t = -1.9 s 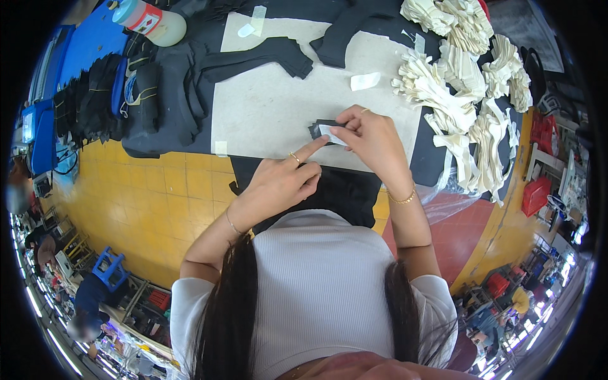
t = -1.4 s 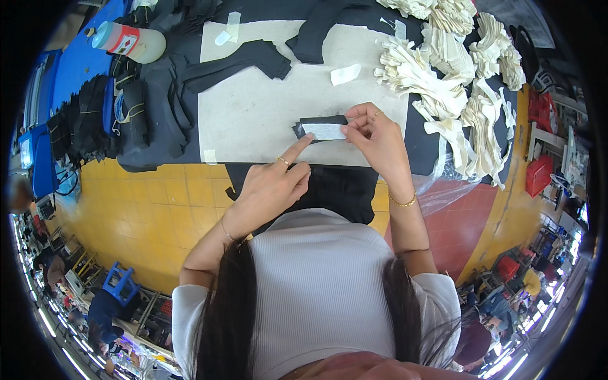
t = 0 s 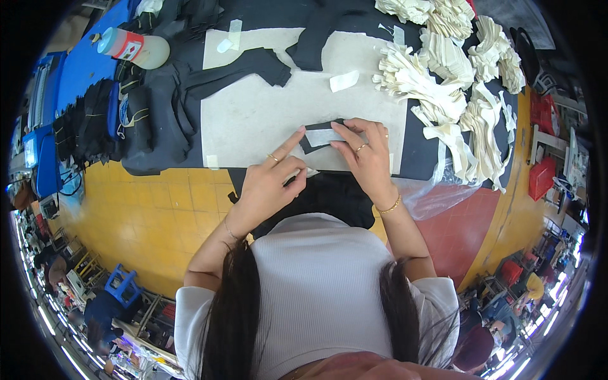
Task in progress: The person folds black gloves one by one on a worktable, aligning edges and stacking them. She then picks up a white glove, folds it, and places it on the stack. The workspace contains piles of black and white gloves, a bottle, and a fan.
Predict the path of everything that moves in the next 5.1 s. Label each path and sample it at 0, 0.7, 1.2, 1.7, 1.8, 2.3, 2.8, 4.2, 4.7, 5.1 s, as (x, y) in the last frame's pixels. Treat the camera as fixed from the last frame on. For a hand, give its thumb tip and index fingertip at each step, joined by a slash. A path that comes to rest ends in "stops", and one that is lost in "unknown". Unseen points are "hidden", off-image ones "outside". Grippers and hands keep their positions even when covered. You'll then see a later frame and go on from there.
bunch of white adhesive strips: (306, 172) (302, 169) (298, 177) (302, 149) (301, 148) hidden hidden (293, 132) (276, 120) (286, 156)
small black fabric piece: (323, 135) (320, 146) (333, 172) (392, 139) stops
white adhesive strip: (323, 137) (321, 144) (327, 174) (381, 145) (393, 139) stops
white adhesive strip: hidden hidden hidden hidden (327, 138) (317, 121) (315, 119) (336, 146) (392, 144) (355, 135)
left hand: (301, 174)/(298, 171) (302, 171)/(300, 166) (298, 171)/(295, 168) (296, 148)/(300, 146) (303, 149)/(306, 143) (311, 151)/(312, 130) (311, 150)/(312, 129) (285, 128)/(288, 131) (264, 117)/(260, 114) (282, 152)/(284, 149)
right hand: (335, 146)/(337, 125) (337, 150)/(343, 144) (342, 169)/(349, 161) (367, 152)/(370, 140) (335, 160)/(335, 148) (324, 145)/(324, 135) (322, 144)/(324, 135) (349, 153)/(351, 151) (418, 144)/(406, 151) (351, 138)/(347, 124)

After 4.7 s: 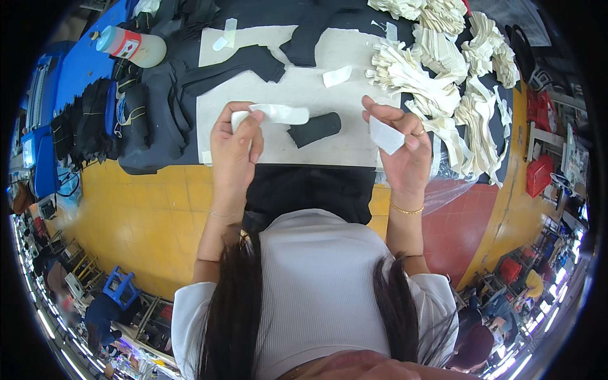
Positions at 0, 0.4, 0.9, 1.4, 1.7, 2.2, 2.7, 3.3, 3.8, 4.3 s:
bunch of white adhesive strips: (270, 114) (280, 150) hidden hidden hidden hidden hidden hidden hidden hidden
small black fabric piece: (315, 129) (315, 129) (315, 129) (315, 129) (315, 129) (315, 129) (315, 129) (315, 129) (328, 128) (322, 132)
white adhesive strip: (386, 135) (348, 128) (309, 132) (305, 132) (304, 133) (315, 131) (314, 130) (313, 128) (328, 129) (319, 132)
stack of small black fabric pieces: (314, 130) (314, 130) (314, 130) (314, 130) (314, 130) (314, 130) (314, 130) (314, 130) (326, 131) (326, 123)
left hand: (258, 112)/(254, 109) (276, 147)/(278, 144) (297, 179)/(298, 173) (297, 176)/(298, 170) (299, 175)/(299, 170) (299, 173)/(299, 168) (296, 170)/(296, 164) (295, 167)/(296, 162) (302, 168)/(302, 165) (307, 172)/(306, 168)
right hand: (411, 134)/(400, 142) (344, 131)/(341, 117) (309, 126)/(310, 114) (305, 127)/(304, 109) (306, 128)/(303, 110) (331, 128)/(337, 104) (331, 123)/(339, 102) (304, 126)/(320, 102) (352, 115)/(353, 101) (331, 134)/(329, 119)

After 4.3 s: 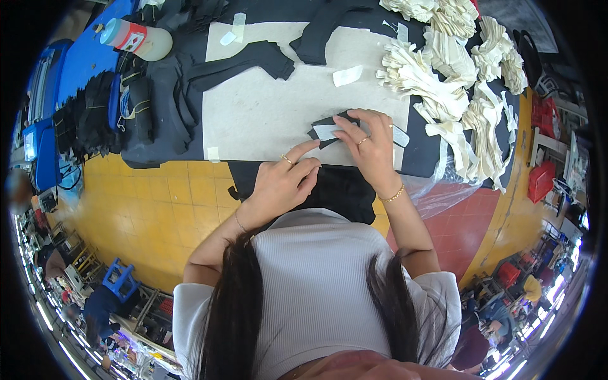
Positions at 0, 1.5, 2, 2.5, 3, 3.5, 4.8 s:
bunch of white adhesive strips: hidden (294, 141) (292, 143) (291, 146) (294, 122) (327, 145) (293, 155)
small black fabric piece: (331, 132) (404, 138) stops
white adhesive strip: (328, 132) (404, 138) stops
white adhesive strip: hidden (335, 145) (335, 124) (325, 137) hidden hidden (331, 134)
left hand: (314, 171)/(313, 167) (311, 138)/(316, 133) (322, 139)/(328, 119) (314, 140)/(317, 136) (280, 116)/(283, 116) (316, 152)/(322, 144) (310, 165)/(317, 146)
right hand: (339, 134)/(338, 118) (344, 153)/(348, 142) (329, 144)/(332, 134) (328, 151)/(328, 143) (427, 177)/(427, 177) (453, 195)/(458, 193) (338, 128)/(340, 129)

